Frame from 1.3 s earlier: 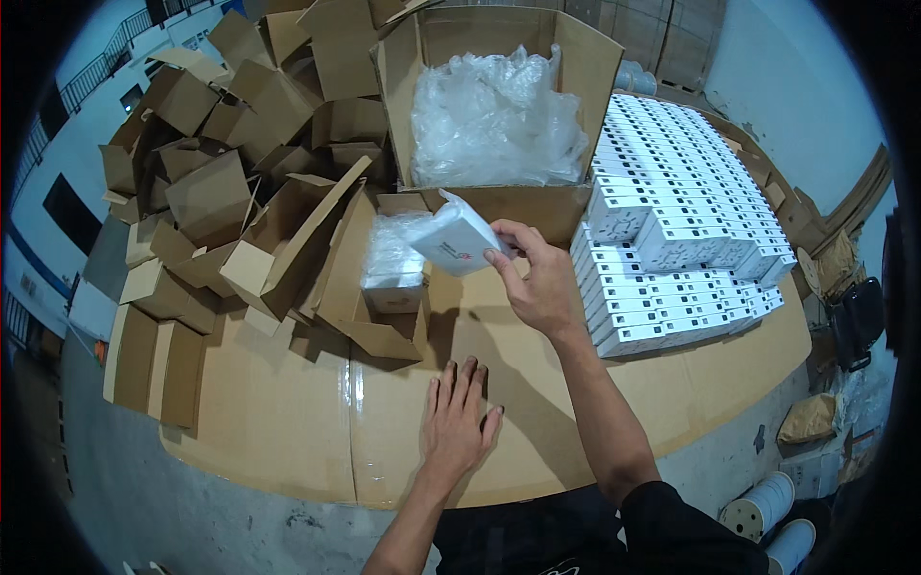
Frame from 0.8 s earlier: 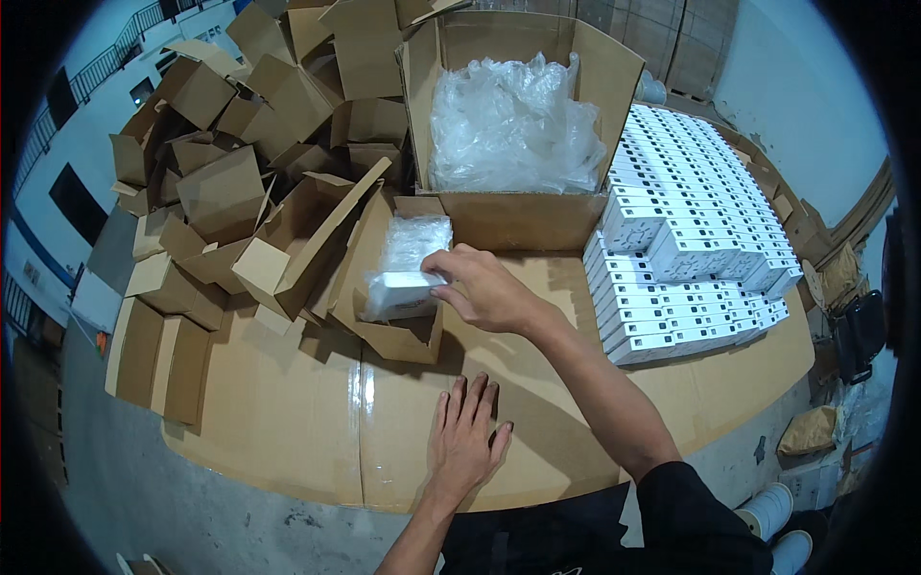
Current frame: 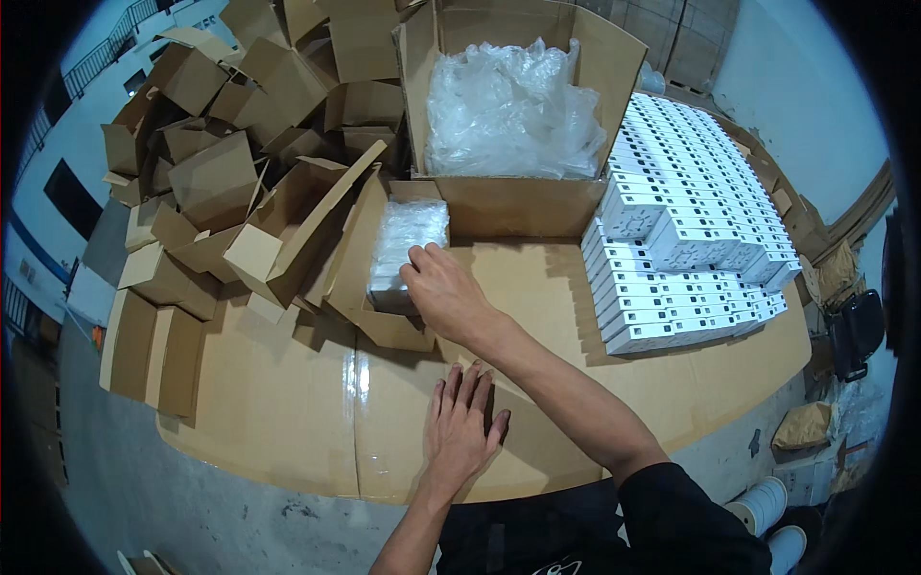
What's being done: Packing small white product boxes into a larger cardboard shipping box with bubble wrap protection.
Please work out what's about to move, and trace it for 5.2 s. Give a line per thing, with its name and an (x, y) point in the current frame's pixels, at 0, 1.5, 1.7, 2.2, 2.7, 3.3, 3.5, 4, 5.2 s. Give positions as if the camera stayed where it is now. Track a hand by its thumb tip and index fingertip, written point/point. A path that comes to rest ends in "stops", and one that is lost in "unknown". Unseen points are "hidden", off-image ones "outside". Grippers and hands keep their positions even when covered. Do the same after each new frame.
white product box with red logo: hidden (765, 266) (780, 277) (778, 280) (778, 289) (667, 269) (594, 266) (515, 265) (520, 273)
right hand: (421, 289)/(413, 277) (761, 272)/(772, 247) (783, 284)/(791, 257) (785, 284)/(787, 264) (788, 296)/(788, 279) (681, 280)/(680, 254) (607, 282)/(605, 254) (531, 298)/(528, 277) (545, 308)/(555, 277)

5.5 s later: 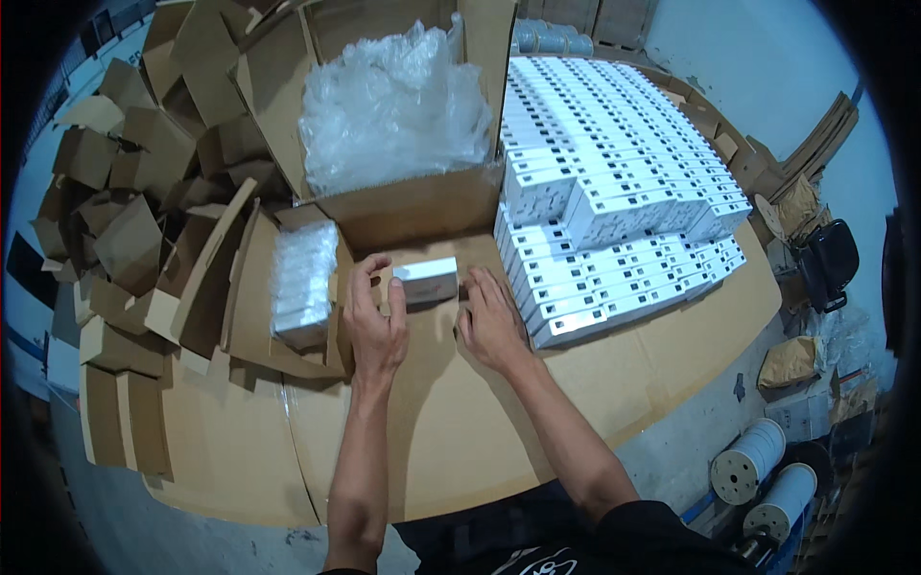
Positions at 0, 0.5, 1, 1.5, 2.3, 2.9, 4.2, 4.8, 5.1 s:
clear plastic bag: hidden hidden (407, 23) (364, 162) (442, 367) (431, 315) (446, 346) (437, 335) (443, 335)
left hand: (393, 278)/(384, 257) (407, 70)/(385, 64) (389, 33)/(379, 33) (343, 152)/(341, 128) (435, 338)/(421, 307) (405, 318)/(419, 313) (427, 327)/(422, 326) (431, 329)/(416, 309) (447, 350)/(432, 327)
right hand: (465, 312)/(469, 281) (456, 329)/(469, 287) (457, 335)/(472, 293) (460, 326)/(469, 287) (484, 305)/(459, 316) (463, 306)/(465, 302) (470, 294)/(460, 294) (458, 304)/(457, 307) (475, 294)/(479, 279)

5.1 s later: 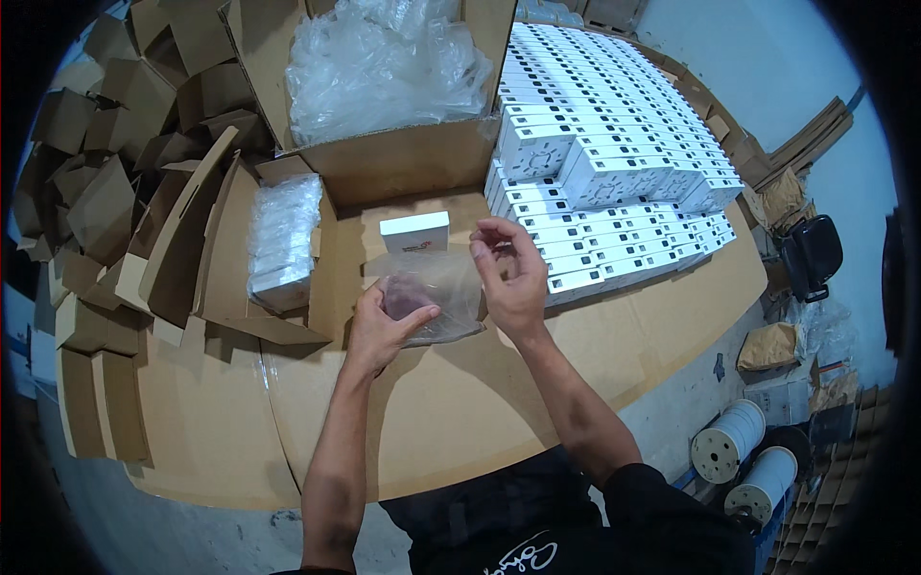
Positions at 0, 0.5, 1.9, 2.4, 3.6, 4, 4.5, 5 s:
white product box with red logo: (414, 234) (414, 234) (414, 234) (418, 237) (420, 209) (419, 239) (406, 252) (394, 241)
clear plastic bag: (432, 296) (427, 296) (426, 288) (421, 282) (412, 282) (415, 294) (410, 301) (404, 289)
left hand: (436, 312)/(420, 288) (439, 306)/(420, 280) (438, 325)/(418, 282) (431, 322)/(410, 279) (420, 319)/(399, 275) (423, 323)/(404, 277) (398, 278)/(397, 267) (381, 261)/(384, 253)
right hand: (469, 250)/(473, 235) (453, 270)/(451, 258) (440, 242)/(418, 217) (456, 234)/(442, 205) (456, 205)/(464, 198) (450, 215)/(454, 207) (434, 225)/(437, 214) (435, 242)/(433, 244)

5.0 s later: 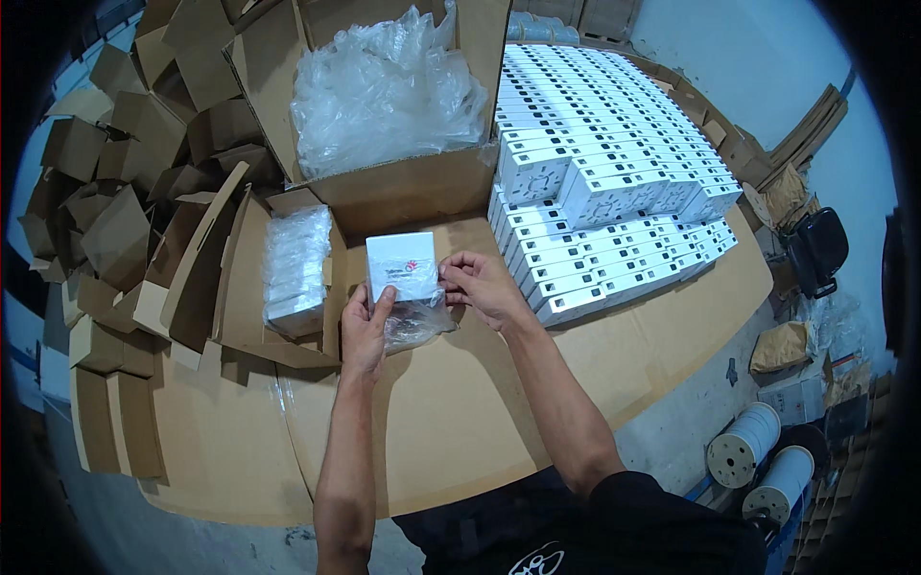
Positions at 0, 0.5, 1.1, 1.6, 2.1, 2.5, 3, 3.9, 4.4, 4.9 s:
white product box with red logo: (401, 267) (409, 280) (416, 282) (419, 278) (418, 284) (419, 284) (419, 283) (425, 282) (429, 281) (416, 287)
clear plastic bag: (413, 313) (415, 298) (415, 277) (419, 275) (418, 281) (419, 281) (419, 280) (425, 282) (429, 281) (416, 287)
left hand: (389, 287)/(392, 279) (394, 288)/(391, 275) (392, 265)/(396, 258) (376, 261)/(395, 256) (407, 278)/(404, 266) (399, 274)/(395, 275) (394, 269)/(383, 280) (404, 279)/(403, 268) (413, 286)/(410, 269) (413, 284)/(401, 265)
right hand: (441, 267)/(439, 269) (445, 246)/(441, 246) (437, 246)/(426, 244) (442, 246)/(427, 243) (431, 279)/(424, 262) (436, 265)/(439, 266) (441, 257)/(443, 245) (438, 269)/(431, 261) (440, 267)/(434, 263) (443, 280)/(434, 261)

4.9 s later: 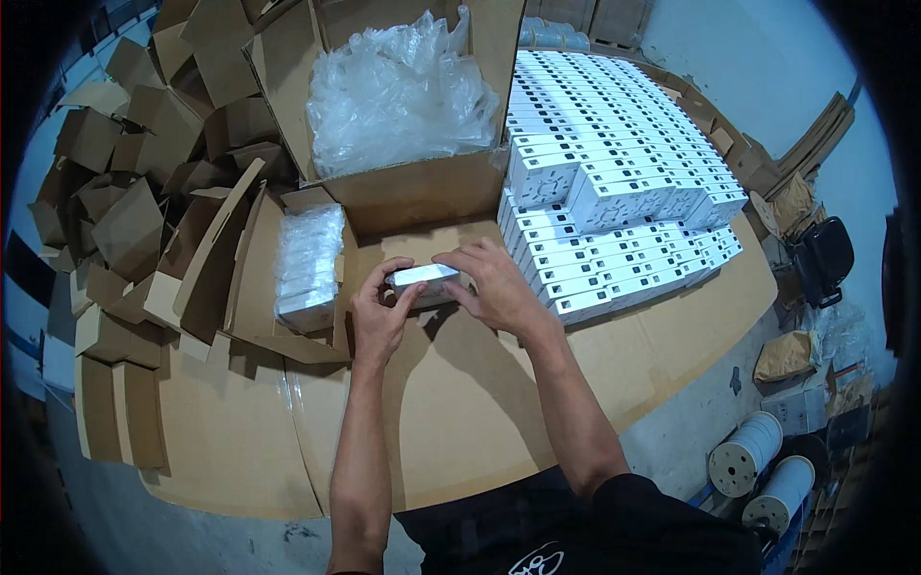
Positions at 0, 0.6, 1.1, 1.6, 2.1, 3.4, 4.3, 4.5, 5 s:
white product box with red logo: (424, 285) (418, 253) (299, 289) (294, 314) (295, 313) (302, 321) stops
clear plastic bag: (424, 285) (414, 253) (299, 291) (291, 315) (295, 313) (302, 321) stops
white product box with red logo: hidden hidden hidden hidden hidden (743, 215) (718, 216) (718, 220) (726, 228)
left hand: (422, 282)/(410, 263) (428, 353)/(405, 315) (439, 407)/(416, 371) (439, 405)/(416, 373) (441, 408)/(416, 375) (422, 317)/(408, 286) (409, 276)/(400, 254) stops
right hand: (452, 279)/(443, 260) (450, 257)/(446, 236) (348, 282)/(346, 263) (332, 315)/(322, 300) (330, 311)/(315, 293) (622, 241)/(624, 214) (715, 217)/(717, 196) (716, 219)/(720, 200) (728, 231)/(727, 213)

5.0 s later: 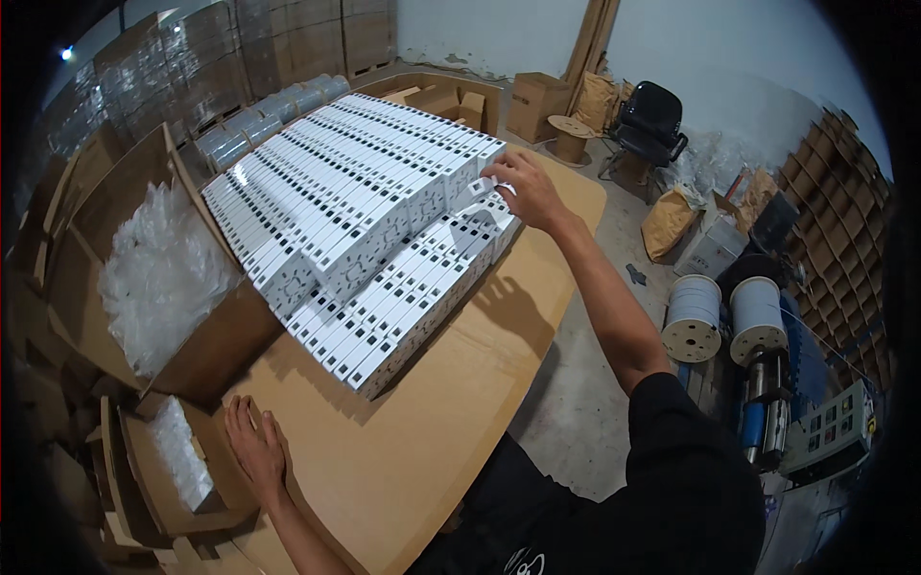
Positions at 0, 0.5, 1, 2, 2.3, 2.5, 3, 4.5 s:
white product box with red logo: (486, 193) (334, 295) (237, 425) (242, 396) stops
left hand: (264, 417)/(247, 400) (270, 422)/(251, 407) (237, 422)/(237, 414) (253, 415)/(234, 400) (255, 420)/(237, 407) (255, 422)/(236, 408) (261, 424)/(231, 407) (127, 203)/(123, 206)
right hand: (498, 189)/(485, 176) (373, 282)/(349, 262) (276, 402)/(251, 390) (283, 387)/(282, 373) (286, 389)/(281, 374) (287, 390)/(283, 374) (310, 406)/(292, 378) (323, 431)/(307, 398)

